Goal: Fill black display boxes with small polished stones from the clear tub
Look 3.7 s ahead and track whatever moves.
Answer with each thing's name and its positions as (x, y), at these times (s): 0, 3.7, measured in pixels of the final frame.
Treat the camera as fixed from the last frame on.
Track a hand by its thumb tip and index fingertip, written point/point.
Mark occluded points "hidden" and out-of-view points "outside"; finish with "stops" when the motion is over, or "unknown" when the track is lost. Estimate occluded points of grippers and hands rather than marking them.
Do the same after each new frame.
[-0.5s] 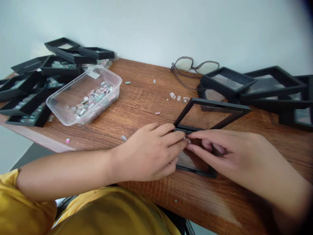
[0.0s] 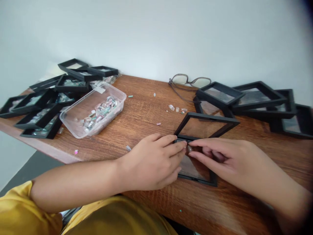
right hand: (193, 151)/(190, 147) (219, 148)/(198, 149)

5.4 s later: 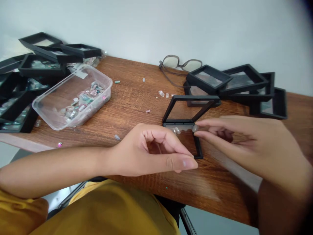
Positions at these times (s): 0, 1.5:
small pale polished stone: (195, 129) (179, 130)
right hand: (196, 134)/(193, 128) (180, 132)/(186, 134)

